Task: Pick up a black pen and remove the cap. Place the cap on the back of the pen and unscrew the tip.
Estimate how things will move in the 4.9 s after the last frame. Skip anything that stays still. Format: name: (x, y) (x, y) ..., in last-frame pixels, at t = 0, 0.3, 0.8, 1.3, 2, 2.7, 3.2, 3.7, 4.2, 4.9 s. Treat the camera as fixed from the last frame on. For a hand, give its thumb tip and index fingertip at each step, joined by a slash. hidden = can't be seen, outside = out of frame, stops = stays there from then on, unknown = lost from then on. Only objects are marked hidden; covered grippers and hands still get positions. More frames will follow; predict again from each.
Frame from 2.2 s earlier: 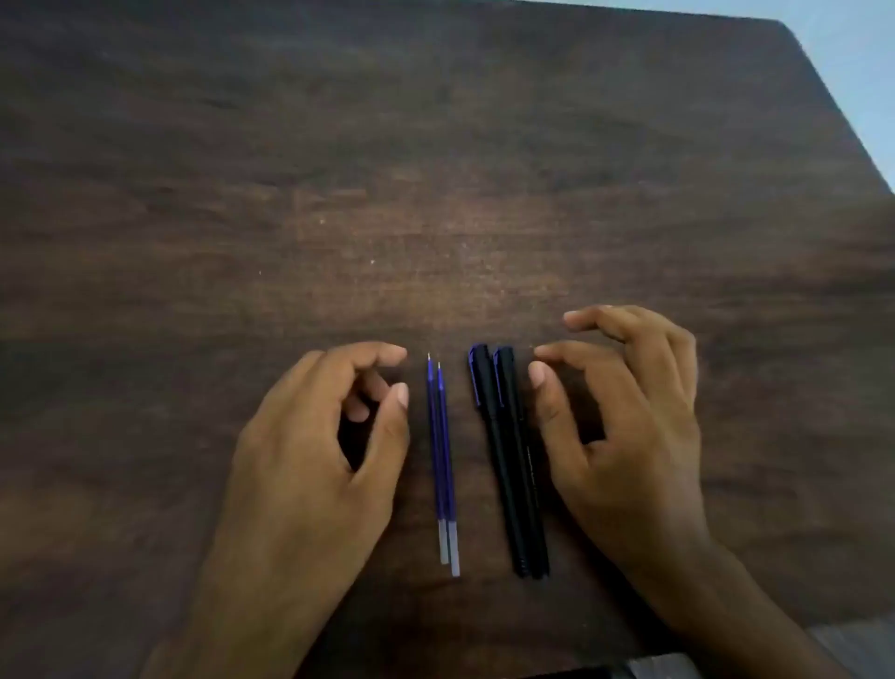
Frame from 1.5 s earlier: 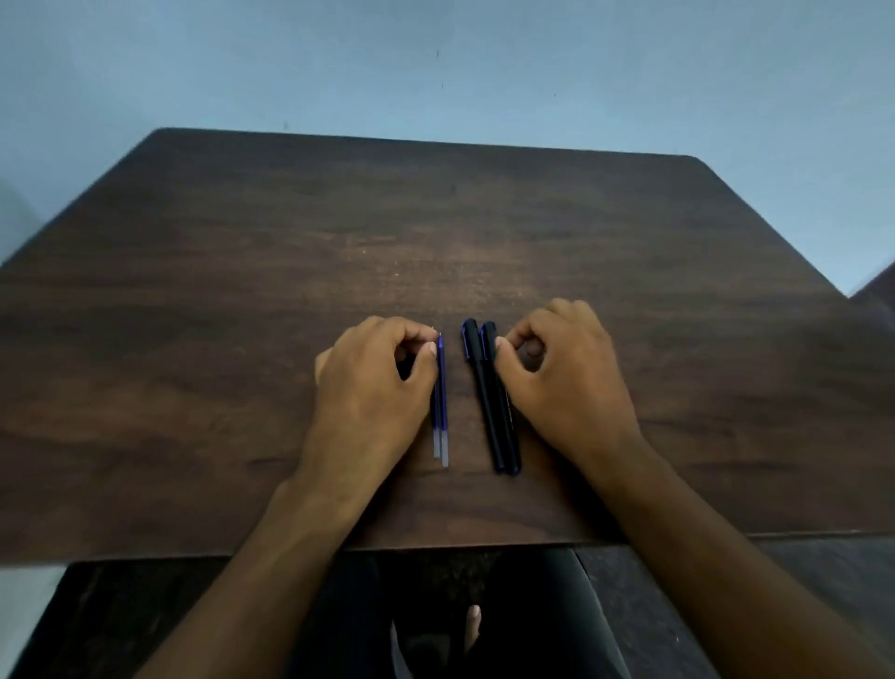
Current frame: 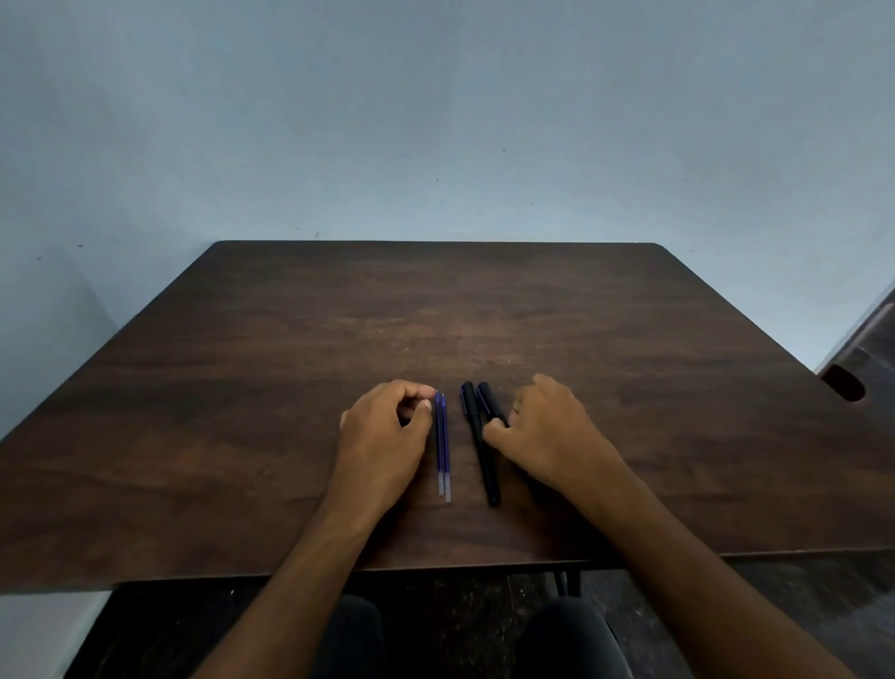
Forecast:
black pen barrel: (509, 435) (526, 416) (514, 393) (510, 388) (501, 381) (531, 382) (536, 391) (524, 396) (522, 403) (507, 417)
black pen cap: (488, 398) (491, 366) (463, 366) (448, 380) (423, 376) (383, 382) (382, 398) (385, 417) (390, 412) hidden
blue and black pen tip section: hidden hidden hidden hidden hidden (478, 363) (491, 360) (478, 370) (474, 377) (460, 397)
left hand: (425, 398)/(436, 388) (422, 393)/(433, 387) (425, 375)/(436, 356) (461, 376)/(467, 366) (453, 378)/(459, 365) (400, 390)/(405, 378) (405, 405)/(400, 385) (403, 418)/(398, 399) (396, 411)/(400, 387) (473, 401)/(471, 393)
right hand: (488, 419)/(519, 439) (502, 396)/(523, 405) (498, 395)/(490, 376) (484, 390)/(474, 387) (475, 381)/(492, 405) (507, 378)/(507, 399) (520, 382)/(512, 397) (512, 392)/(499, 399) (507, 392)/(498, 400) (487, 407)/(476, 402)

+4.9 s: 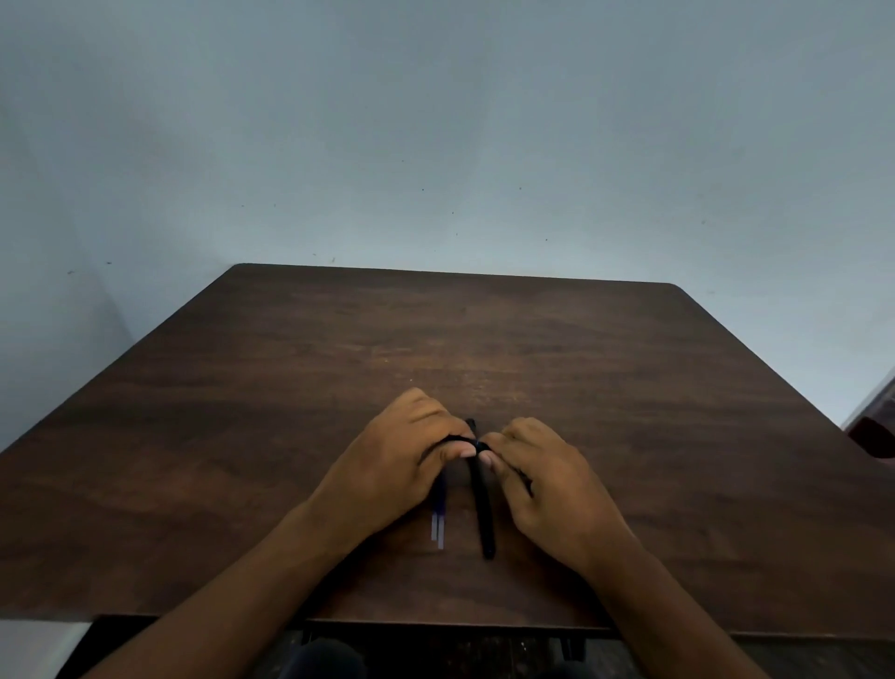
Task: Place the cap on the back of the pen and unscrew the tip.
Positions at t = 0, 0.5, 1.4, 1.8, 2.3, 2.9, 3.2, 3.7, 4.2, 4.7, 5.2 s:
black pen barrel: (506, 463) (503, 464) (494, 430) (488, 436) (490, 427) stops
blue and black pen tip section: (459, 440) (453, 425) (442, 400) (432, 409) (434, 398) (433, 398) (441, 395) (433, 398) stops
left hand: (471, 445)/(470, 435) (463, 436)/(464, 439) (435, 405)/(427, 404) (434, 410)/(435, 398) (445, 412)/(438, 364) (445, 393)/(439, 398) (458, 412)/(449, 373) (449, 399)/(441, 403) (444, 411)/(447, 391) (450, 411)/(444, 378) (447, 399)/(441, 405)
right hand: (486, 451)/(475, 445) (483, 452)/(477, 448) (474, 426)/(464, 414) (466, 433)/(454, 418) (471, 425)/(462, 409) stops

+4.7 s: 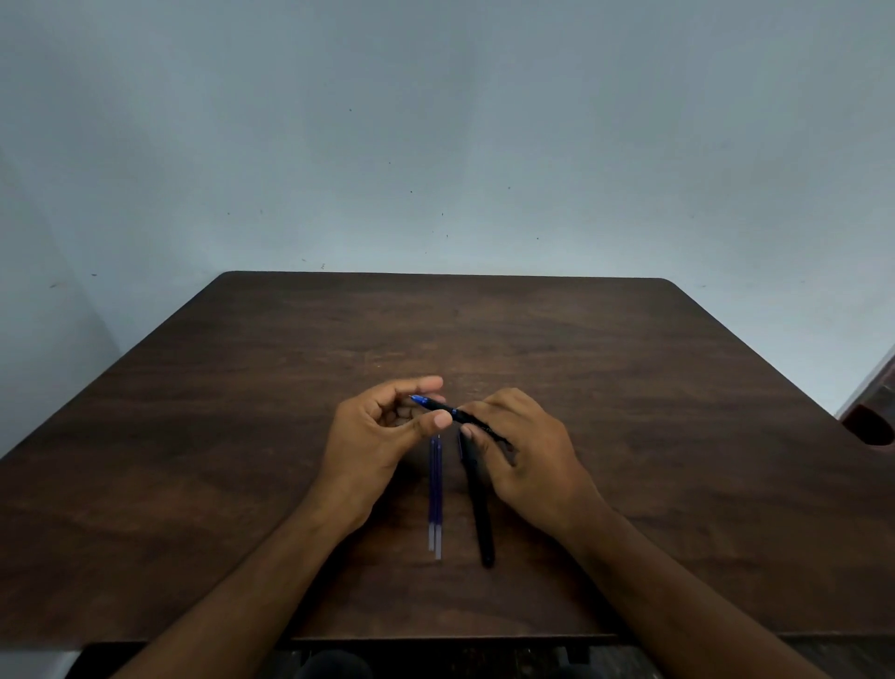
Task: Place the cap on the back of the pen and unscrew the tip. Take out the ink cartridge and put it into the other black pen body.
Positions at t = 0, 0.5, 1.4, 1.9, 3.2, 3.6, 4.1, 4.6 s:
blue and black pen tip section: (432, 405) (427, 409) (433, 408) (424, 404) (368, 456) hidden hidden hidden
left hand: (444, 416)/(438, 383) (442, 405)/(435, 410) (443, 419)/(442, 384) (430, 399)/(429, 404) (367, 404)/(349, 453) (360, 426)/(339, 469) (350, 417)/(337, 470) (425, 413)/(410, 439)
right hand: (467, 427)/(458, 410) (468, 429)/(460, 413) (472, 430)/(461, 413) (468, 432)/(454, 390) (477, 425)/(462, 393) (475, 427)/(460, 396) (474, 430)/(461, 396) (478, 424)/(467, 392)

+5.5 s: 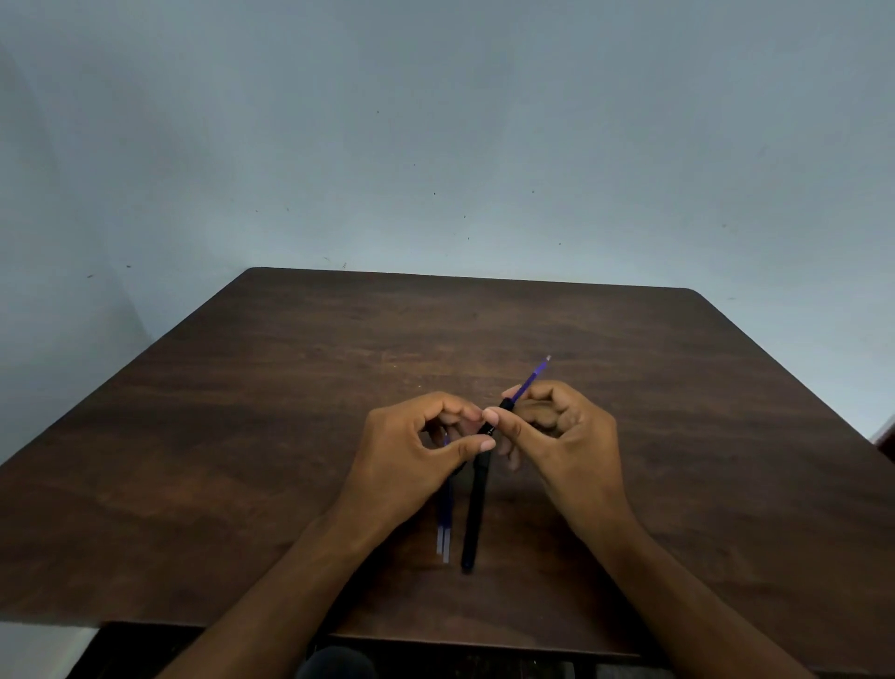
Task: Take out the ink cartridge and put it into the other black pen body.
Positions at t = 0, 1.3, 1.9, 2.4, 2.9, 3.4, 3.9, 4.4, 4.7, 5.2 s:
black pen barrel: (484, 431) (438, 425) (435, 425) (436, 421) (417, 403) (399, 400) (398, 397) (404, 405) stops
blue ink cartridge: (524, 386) (558, 449) (582, 486) (580, 500) (560, 491) (532, 478) stops
blue ink cartridge: (447, 507) (447, 507) (447, 507) (447, 507) (447, 507) (447, 507) (447, 507) (450, 499) (453, 498) (457, 464)
left hand: (486, 444)/(480, 414) (450, 432)/(445, 413) (446, 432)/(442, 412) (448, 425)/(444, 411) (431, 406)/(427, 391) (409, 400)/(399, 384) (407, 398)/(399, 382) (412, 405)/(407, 391) stops
right hand: (494, 412)/(505, 399) (549, 395)/(544, 415) (556, 435)/(575, 454) (565, 437)/(583, 441) (467, 442)/(468, 451) (451, 449)/(458, 462) (452, 450)/(466, 459) (455, 451)/(469, 452) (458, 442)/(467, 438) (448, 418)/(477, 429)

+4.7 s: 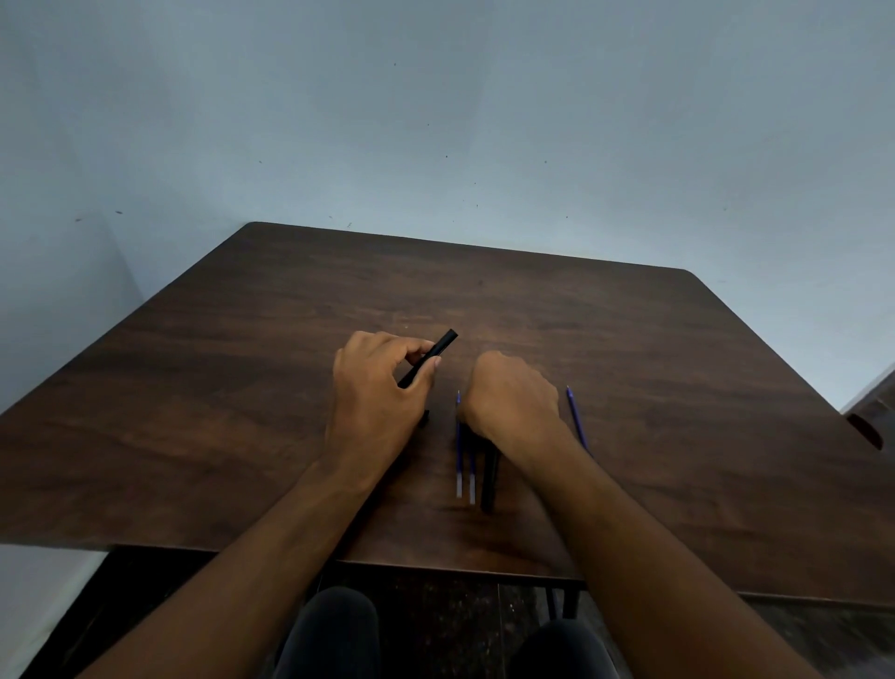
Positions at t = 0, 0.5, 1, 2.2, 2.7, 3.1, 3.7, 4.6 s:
black pen barrel: (424, 361) (425, 361) (423, 365) (425, 364) (422, 363) (423, 363) (419, 359) (395, 350)
blue ink cartridge: (471, 449) (479, 417) (507, 323) (465, 339) (464, 341) (464, 340) (460, 341) (434, 325)
left hand: (434, 363)/(426, 347) (433, 365)/(427, 350) (435, 367)/(429, 354) (435, 368)/(428, 354) (432, 368)/(427, 353) (432, 369)/(427, 355) (425, 362)/(424, 351) (401, 354)/(399, 338)
right hand: (471, 400)/(482, 396) (463, 377)/(493, 388) (534, 313)/(528, 320) (478, 335)/(473, 343) (479, 336)/(473, 345) (478, 334)/(470, 342) (467, 330)/(462, 334) (461, 338)/(465, 332)

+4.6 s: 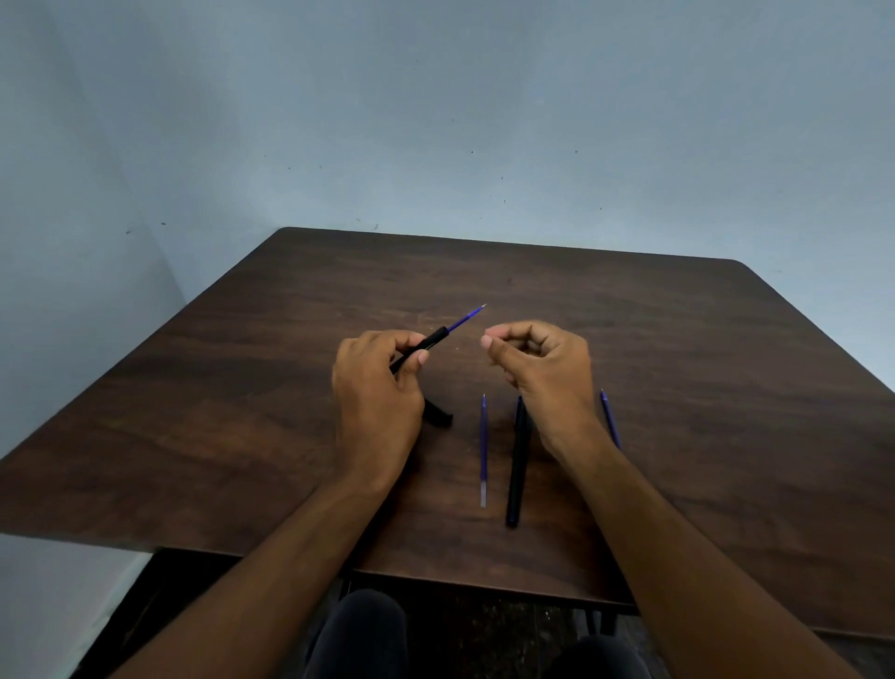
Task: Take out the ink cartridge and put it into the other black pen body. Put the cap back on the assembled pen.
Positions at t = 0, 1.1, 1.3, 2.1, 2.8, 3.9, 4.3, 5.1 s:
black pen barrel: (415, 351) (412, 350) (405, 349) (369, 354) (373, 356) (399, 370) stops
blue and black pen tip section: hidden hidden hidden (401, 424) (398, 415) (509, 325) (499, 331) (499, 332)
blue ink cartridge: (454, 325) (451, 328) (444, 323) (408, 326) (412, 328) (442, 354) stops
left hand: (422, 355)/(420, 339) (418, 353)/(413, 341) (412, 352)/(409, 338) (378, 356)/(376, 338) (379, 361)/(377, 345) (401, 371)/(403, 357) stops
right hand: (484, 338)/(488, 332) (434, 405)/(429, 392) (434, 403)/(429, 392) (440, 390)/(437, 386) (391, 413)/(415, 412) (499, 336)/(491, 327) (488, 340)/(479, 332) (488, 338)/(478, 331)

